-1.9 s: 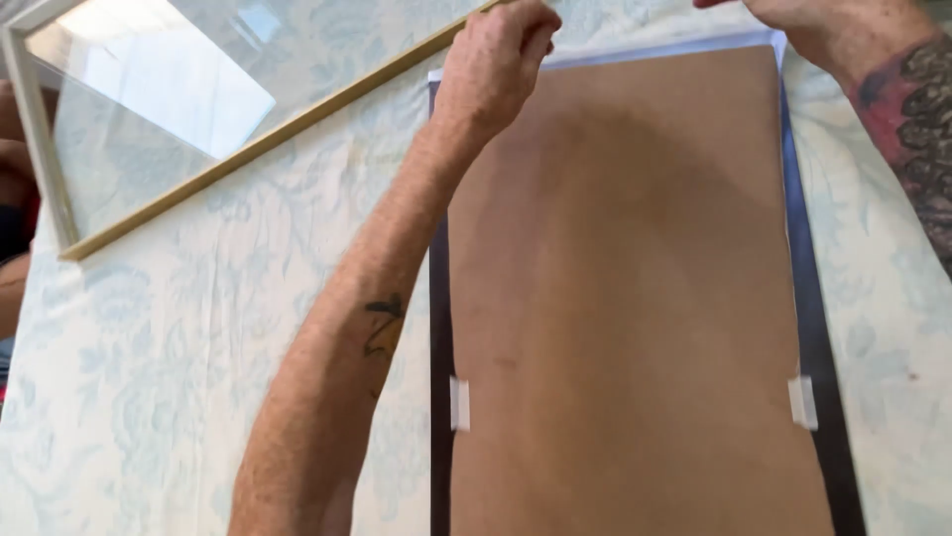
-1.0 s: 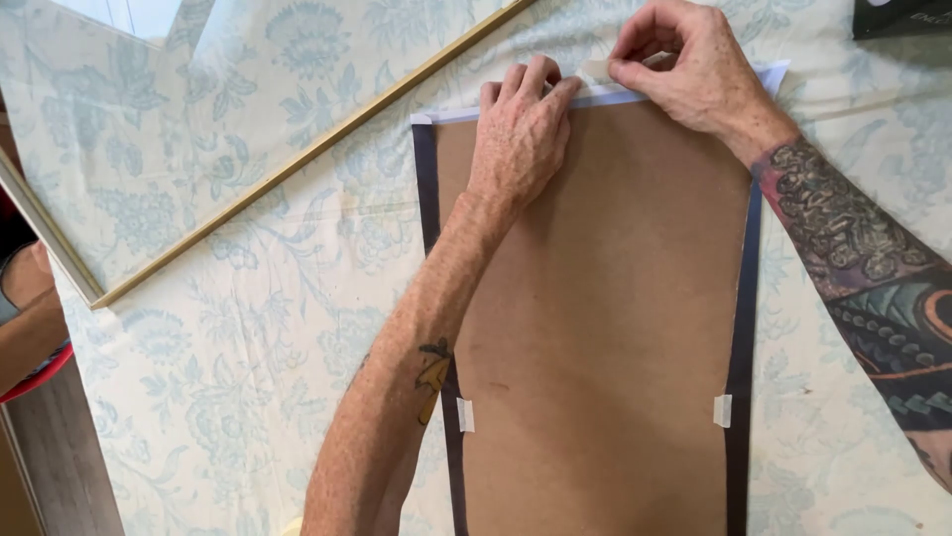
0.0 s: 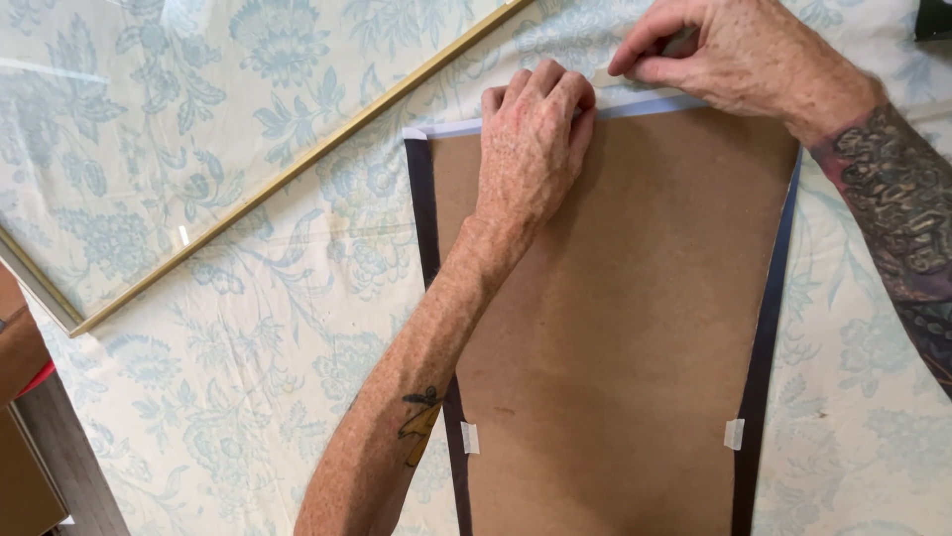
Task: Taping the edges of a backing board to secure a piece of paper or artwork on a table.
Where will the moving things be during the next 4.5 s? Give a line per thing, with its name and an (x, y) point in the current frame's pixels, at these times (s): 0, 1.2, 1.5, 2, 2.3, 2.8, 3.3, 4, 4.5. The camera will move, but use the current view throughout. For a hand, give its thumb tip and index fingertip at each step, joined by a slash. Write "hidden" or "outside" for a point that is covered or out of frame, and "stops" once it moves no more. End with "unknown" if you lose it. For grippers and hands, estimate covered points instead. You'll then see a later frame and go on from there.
left hand: (585, 108)/(581, 106) (575, 108)/(589, 57) (575, 106)/(590, 64) (579, 106)/(591, 82) (587, 104)/(590, 92) (586, 100)/(588, 100) (579, 99)/(580, 104) (557, 109)/(574, 101) (582, 103)/(588, 74)
right hand: (629, 71)/(608, 69) (619, 74)/(620, 66) (620, 77)/(623, 64) (620, 81)/(626, 61) (620, 79)/(628, 63) (620, 83)/(626, 68) (621, 89)/(622, 68) (626, 93)/(624, 75) (628, 95)/(627, 70)

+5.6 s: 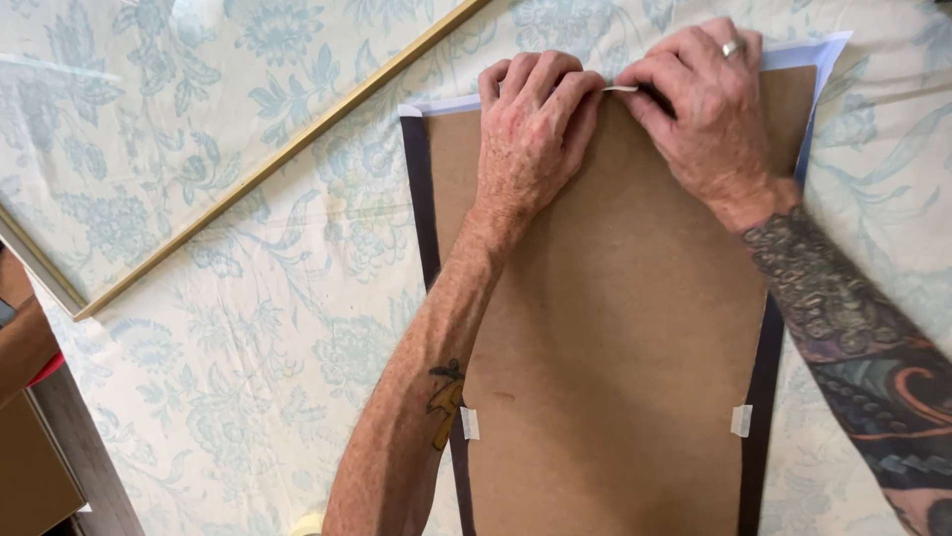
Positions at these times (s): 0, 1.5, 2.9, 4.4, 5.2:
strip of masking tape: (619, 88) (609, 101) (609, 113) (604, 125) (604, 124)
left hand: (594, 85)/(595, 85) (587, 96)/(591, 91) (564, 111)/(585, 110) (583, 150)/(571, 141) (579, 176)/(579, 147)
right hand: (614, 84)/(623, 83) (625, 89)/(632, 90) (628, 101)/(624, 105) (647, 115)/(624, 122) (644, 140)/(635, 135)

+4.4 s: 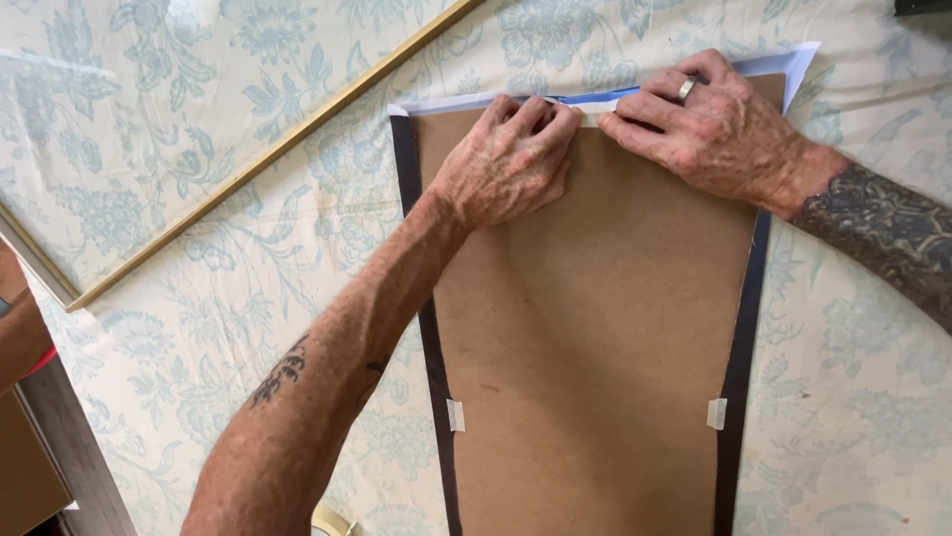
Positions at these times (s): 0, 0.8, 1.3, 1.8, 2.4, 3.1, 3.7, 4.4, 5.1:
left hand: (570, 141)/(559, 132) (566, 167)/(566, 138) (558, 179)/(579, 121) (555, 172)/(580, 116) (554, 172)/(581, 118) (553, 170)/(579, 118) (553, 166)/(576, 115) (555, 170)/(589, 117) (582, 277)/(577, 247)
right hand: (632, 107)/(610, 114) (630, 133)/(621, 127) (627, 138)/(609, 122) (579, 97)/(587, 101) (576, 87)/(577, 77) (598, 97)/(619, 89) (600, 97)/(620, 91) (763, 233)/(777, 229) (729, 295)/(742, 260)

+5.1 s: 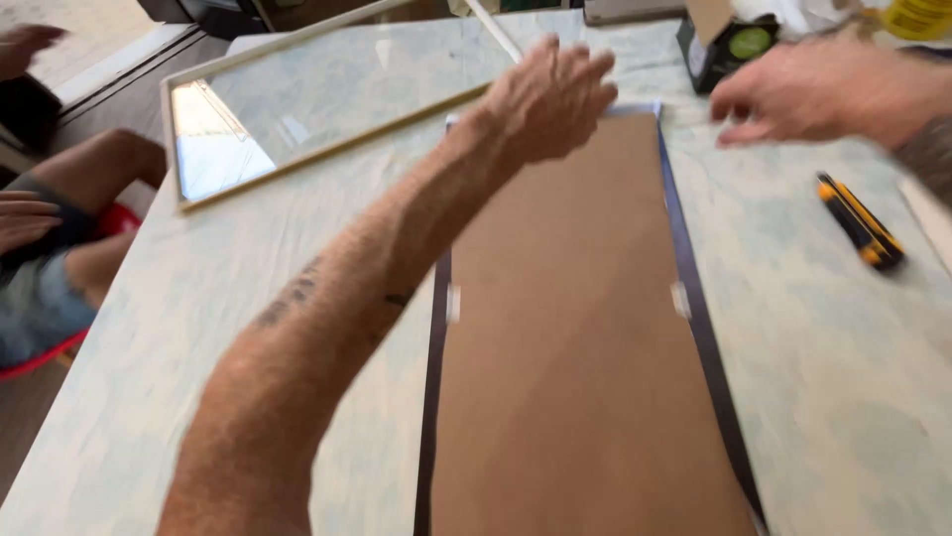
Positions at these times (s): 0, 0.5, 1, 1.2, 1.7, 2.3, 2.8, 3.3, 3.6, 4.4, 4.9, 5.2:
roll of masking tape: (253, 457) (253, 457) (253, 457) (249, 440) (330, 535) (336, 523) (352, 516) outside (305, 508) (332, 492) stops
strip of masking tape: hidden hidden hidden hidden hidden (427, 526) (427, 524) outside outside outside outside outside
left hand: (598, 126)/(595, 101) outside outside/(265, 513) (304, 477)/(281, 445) outside outside/(404, 517) outside/(412, 523) outside/(390, 535) (325, 503)/(327, 496) outside outside outside
right hand: (721, 148)/(727, 131) outside/(722, 517) outside outside outside/(359, 533) (450, 520)/(451, 484) (420, 531)/(422, 505) outside outside outside outside outside

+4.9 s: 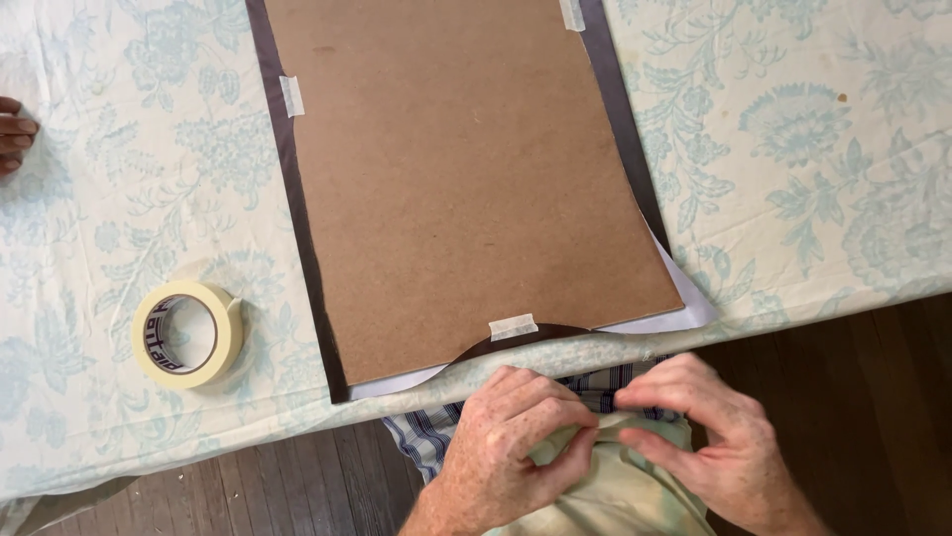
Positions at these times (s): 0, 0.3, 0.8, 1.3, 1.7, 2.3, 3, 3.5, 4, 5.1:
strip of masking tape: (608, 423) (594, 430) (589, 428) (597, 404) (664, 306) (692, 280) (687, 272) (603, 141) (617, 146) (693, 214)
left hand: (594, 423)/(594, 425) (575, 414)/(569, 423) (584, 412)/(564, 417) (584, 402)/(576, 391) (641, 363)/(645, 314) (663, 316)/(673, 282) (632, 332)/(667, 268) (608, 260)/(588, 169) (612, 272)/(601, 164) (633, 291)/(671, 226)
right hand: (621, 431)/(622, 397) (693, 330)/(711, 295) (664, 349)/(676, 307) (678, 330)/(683, 305) (681, 330)/(680, 315) (684, 337)/(695, 335) (672, 326)/(680, 309) (632, 241)/(659, 219) (634, 244)/(642, 238) (660, 319)/(669, 306)

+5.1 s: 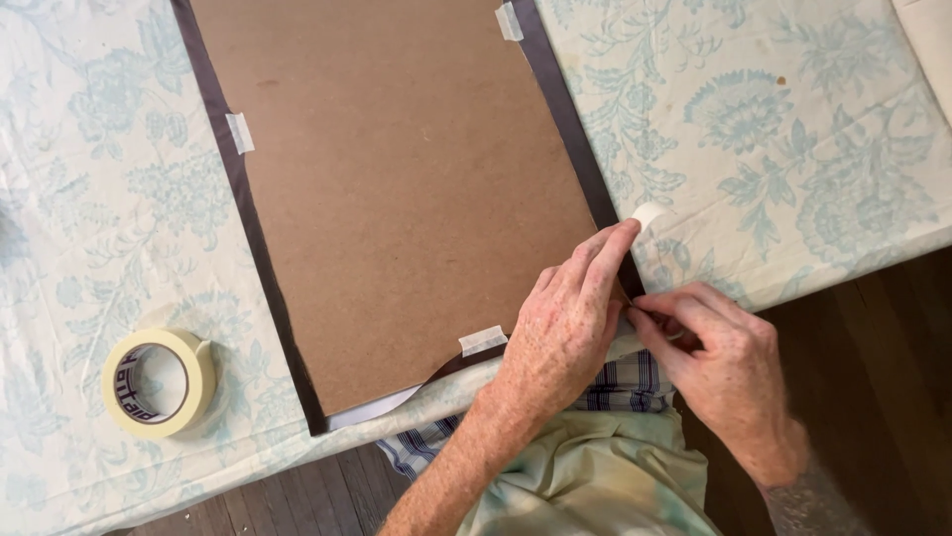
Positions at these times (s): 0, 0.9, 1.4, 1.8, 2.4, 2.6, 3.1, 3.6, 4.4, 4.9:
strip of masking tape: (649, 213) (661, 219) (637, 211) (597, 363) (555, 394) (529, 399) (535, 393) (527, 343) (526, 333) (525, 331)
left hand: (602, 294)/(628, 228) (598, 291)/(641, 235) (604, 310)/(616, 230) (570, 403)/(570, 376) (516, 410)/(493, 383) (552, 434)/(513, 393) (527, 396)/(516, 400) (514, 343)/(507, 348) (518, 326)/(513, 333) (517, 324)/(512, 331)
right hand: (632, 318)/(639, 305) (636, 329)/(649, 335) (639, 345)/(656, 305) (604, 400)/(607, 331) (561, 397)/(559, 378) (550, 399)/(540, 388) (549, 393)/(553, 390) (547, 353)/(556, 334) (541, 332)/(554, 327) (542, 331)/(551, 324)

